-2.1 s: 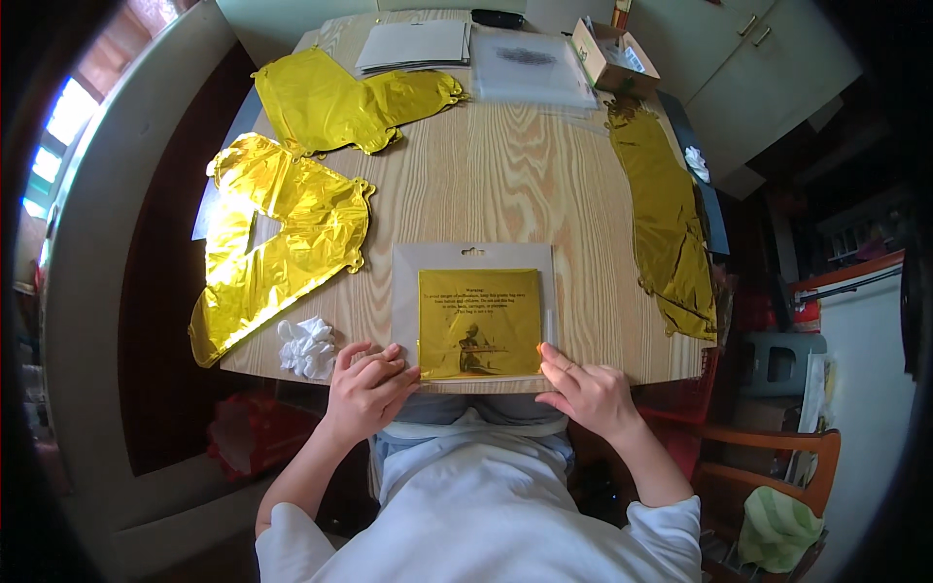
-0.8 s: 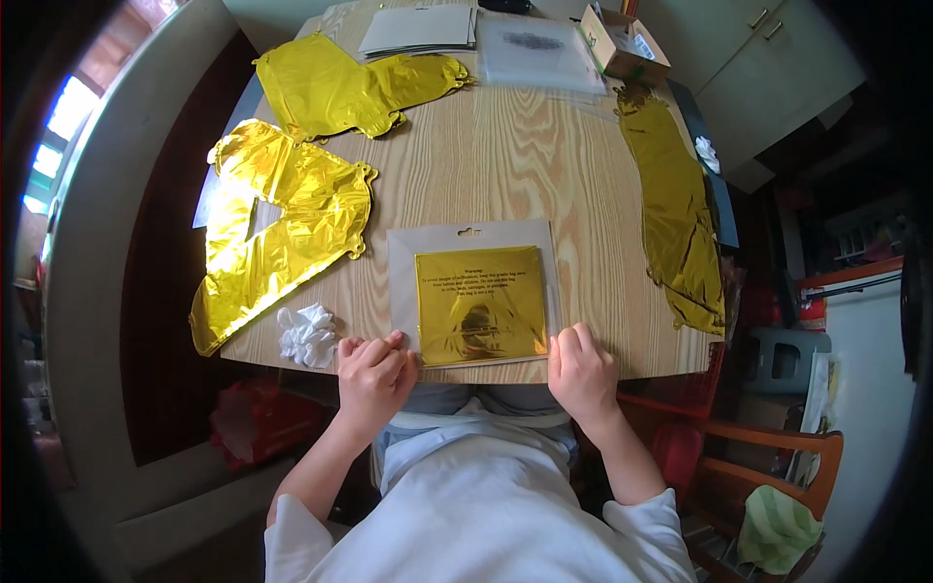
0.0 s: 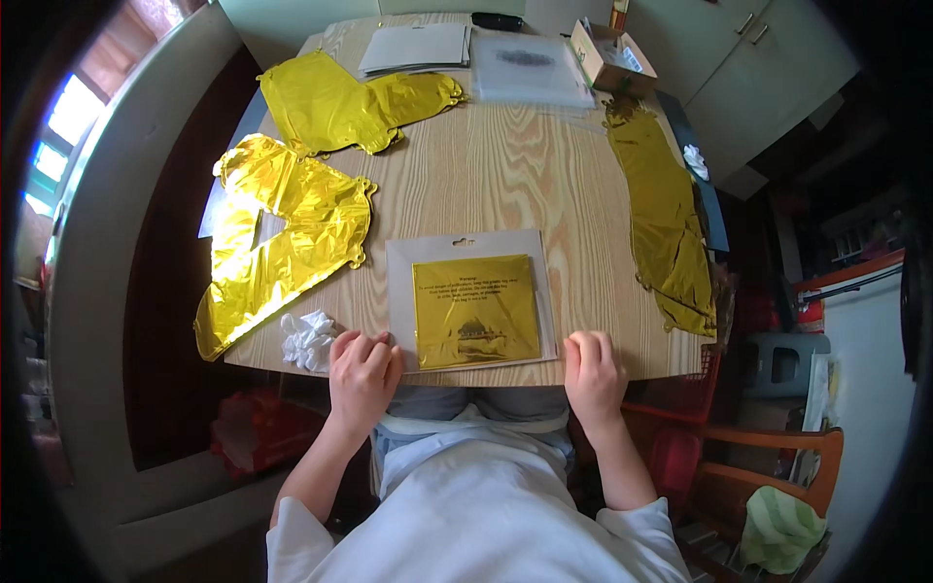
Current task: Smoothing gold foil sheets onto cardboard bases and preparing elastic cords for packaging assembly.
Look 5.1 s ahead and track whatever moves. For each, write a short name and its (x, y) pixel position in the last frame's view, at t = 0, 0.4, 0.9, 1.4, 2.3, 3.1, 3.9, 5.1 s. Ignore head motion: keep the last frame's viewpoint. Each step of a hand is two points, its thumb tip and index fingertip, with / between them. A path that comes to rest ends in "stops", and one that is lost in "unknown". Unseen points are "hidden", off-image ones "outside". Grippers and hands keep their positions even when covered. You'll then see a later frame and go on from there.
packaged gold foil balloon on card: (471, 302) (469, 299) (469, 298) (470, 297) (475, 297) (483, 290) (478, 273) (719, 420)
left hand: (392, 352)/(390, 349) (503, 401)/(495, 348) (458, 395)/(442, 343) (445, 377)/(426, 344) (395, 368)/(383, 343) (426, 281)/(433, 264) (416, 275)/(420, 273) (572, 470)/(603, 448)
right hand: (568, 340)/(574, 339) (523, 373)/(513, 348) (547, 362)/(535, 337) (550, 350)/(539, 329) (547, 329)/(551, 320) (544, 321)/(560, 295) (540, 306)/(552, 306) (733, 435)/(740, 417)

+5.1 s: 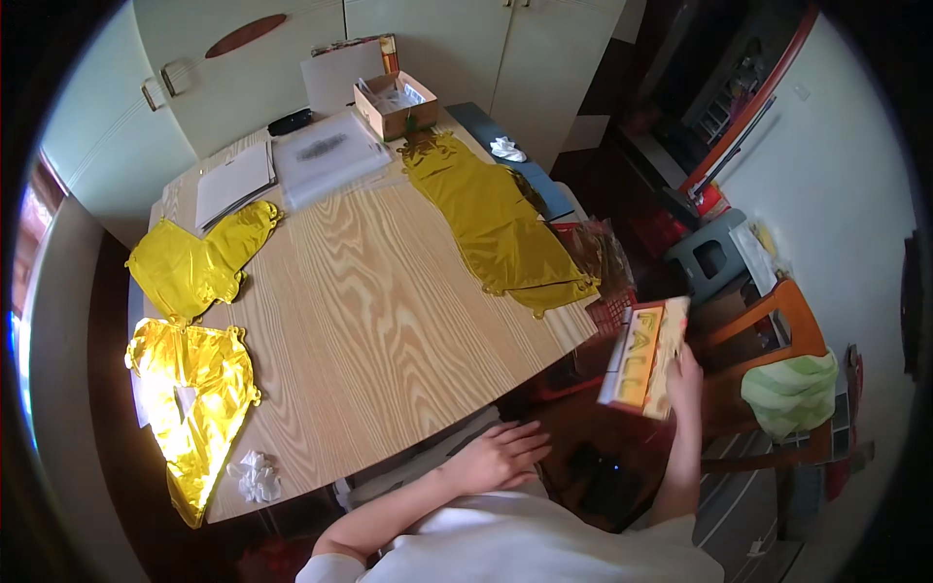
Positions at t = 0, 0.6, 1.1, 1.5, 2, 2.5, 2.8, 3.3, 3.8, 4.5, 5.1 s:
long bundle of white cords: (419, 481) (419, 481) (419, 481) (400, 468) (436, 450) (413, 465) (409, 467) (327, 534) (294, 446) (359, 297) (347, 328)
left hand: (532, 478)/(547, 445) (456, 472)/(463, 456) (479, 464)/(481, 458) (310, 508)/(311, 503) (299, 489)/(294, 484) (350, 516)/(337, 484) (372, 504)/(362, 486) (203, 576)/(200, 562) (137, 432)/(137, 433) (144, 423)/(144, 416) (151, 443)/(146, 431)
right hand: (675, 358)/(672, 338) (574, 352)/(579, 349) (476, 450)/(483, 462) (359, 495)/(328, 475) (269, 464)/(263, 461) (393, 524)/(357, 529) (469, 456)/(442, 432) (497, 453)/(494, 447) (582, 382)/(565, 369) (572, 177)/(581, 182) (572, 220)/(561, 209)

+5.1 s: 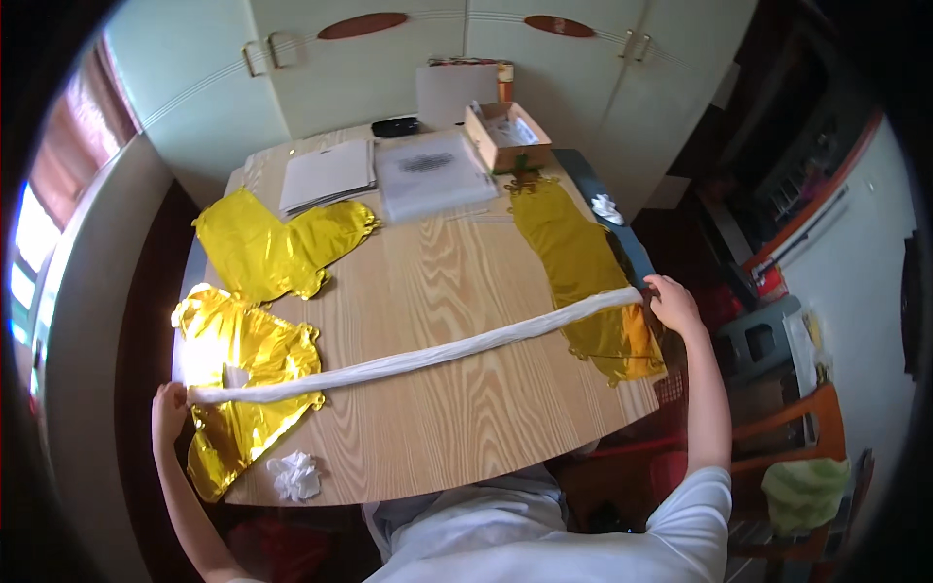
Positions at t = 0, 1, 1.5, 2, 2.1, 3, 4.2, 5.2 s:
long bundle of white cords: (430, 356) (347, 375) (386, 368) (401, 363) (399, 363) (409, 365) (416, 362) (391, 360)
crumpled white tissue: (294, 475) (294, 475) (306, 472) (331, 442) (351, 440) (329, 427) stops
right hand: (658, 294)/(650, 281) (461, 399)/(449, 400) (476, 350)/(469, 346) (481, 333)/(477, 330) (474, 331)/(469, 329) (436, 352)/(436, 347) (432, 347)/(437, 343) (391, 293)/(392, 309)

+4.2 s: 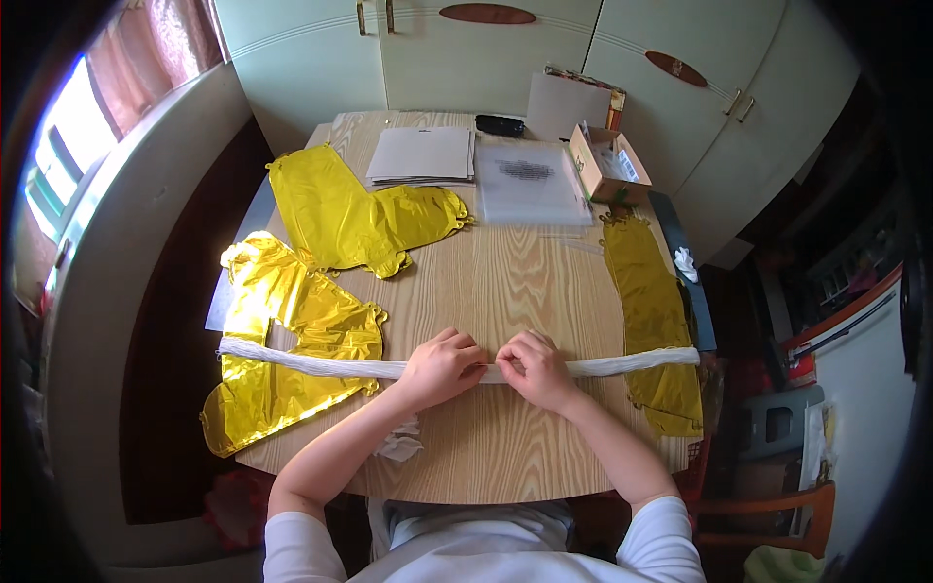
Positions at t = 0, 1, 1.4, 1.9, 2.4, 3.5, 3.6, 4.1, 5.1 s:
single white cord: hidden (482, 327) (491, 270) (500, 290) (511, 298) (498, 268) (503, 286) (510, 304) (497, 286)
left hand: (481, 371)/(482, 361) (434, 229)/(447, 228) (478, 270)/(487, 278) (482, 289)/(490, 290) (489, 312)/(514, 291) (477, 305)/(510, 277) (476, 316)/(505, 291) (477, 317)/(508, 299) (479, 300)/(511, 286)
right hand: (499, 361)/(505, 358) (488, 303)/(481, 319) (489, 308)/(490, 304) (505, 293)/(505, 294) (518, 281)/(515, 281) (494, 307)/(497, 307) (495, 316)/(498, 315) (519, 291)/(522, 293) (497, 309)/(501, 309)

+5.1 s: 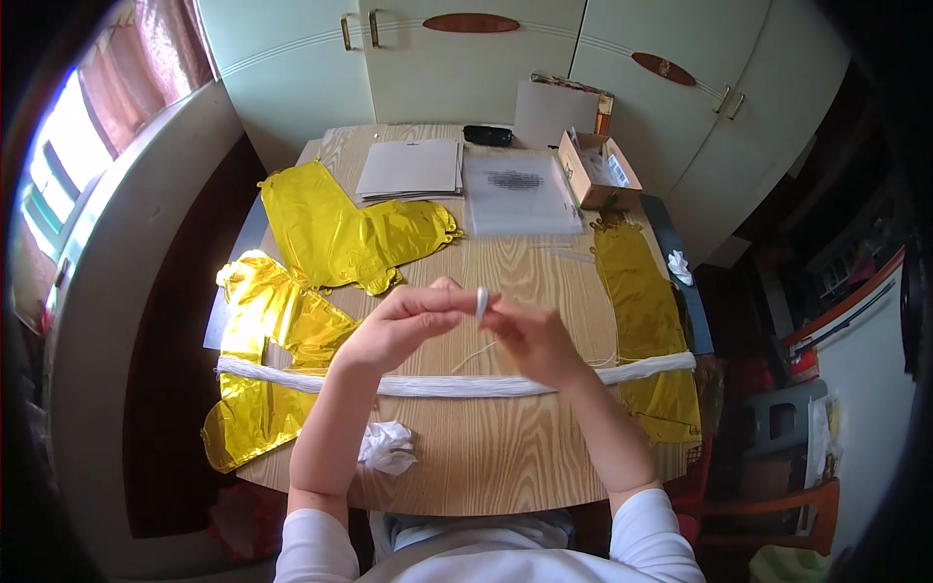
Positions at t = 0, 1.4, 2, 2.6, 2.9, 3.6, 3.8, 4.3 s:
single white cord: (481, 303) (477, 289) (487, 292) (493, 292) (493, 308) (515, 273) (532, 263) (532, 258)
left hand: (462, 318)/(494, 304) (463, 300)/(490, 280) (473, 313)/(496, 283) (486, 311)/(494, 295) (491, 317)/(500, 313) (513, 272)/(512, 269) (529, 266)/(528, 261) (527, 263)/(532, 256)
right hand: (483, 325)/(487, 324) (462, 349)/(471, 343) (489, 308)/(484, 301) (500, 302)/(506, 293) (502, 321)/(492, 297) (644, 249)/(636, 235) (662, 245)/(652, 233) (655, 240)/(645, 229)

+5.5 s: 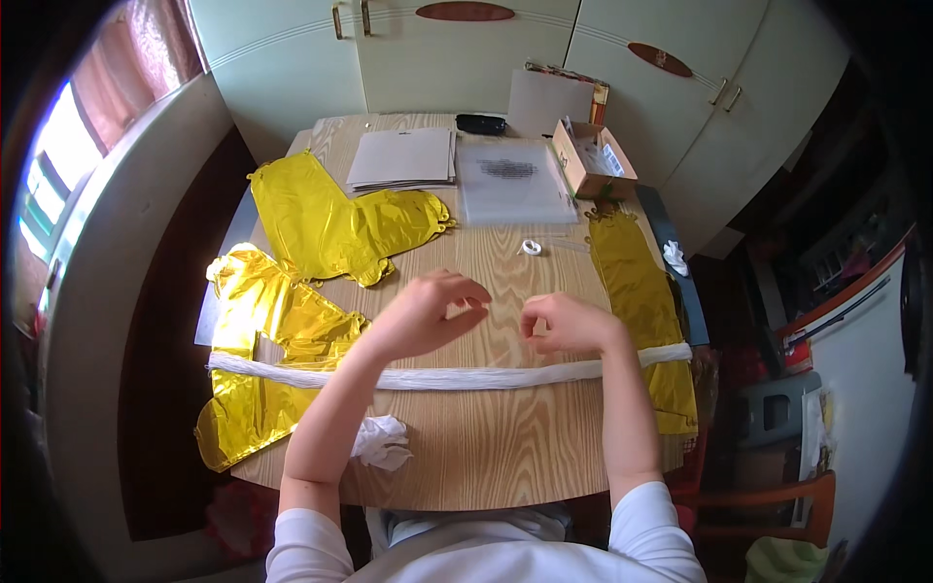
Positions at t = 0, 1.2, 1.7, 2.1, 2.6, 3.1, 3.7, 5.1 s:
single white cord: hidden (470, 310) (500, 284) (480, 271) (492, 321) (495, 325) (507, 340) (469, 294)
left hand: (482, 316)/(485, 300) (445, 280)/(457, 292) (471, 295)/(486, 283) (460, 292)/(487, 259) (463, 343)/(504, 324) (454, 375)/(505, 323) (453, 398)/(508, 337) (398, 374)/(475, 279)
right hand: (533, 342)/(529, 334) (493, 304)/(489, 321) (520, 297)/(509, 307) (487, 323)/(488, 326) (497, 296)/(497, 304) (497, 290)/(494, 293) (507, 317)/(510, 316) (473, 341)/(472, 336)

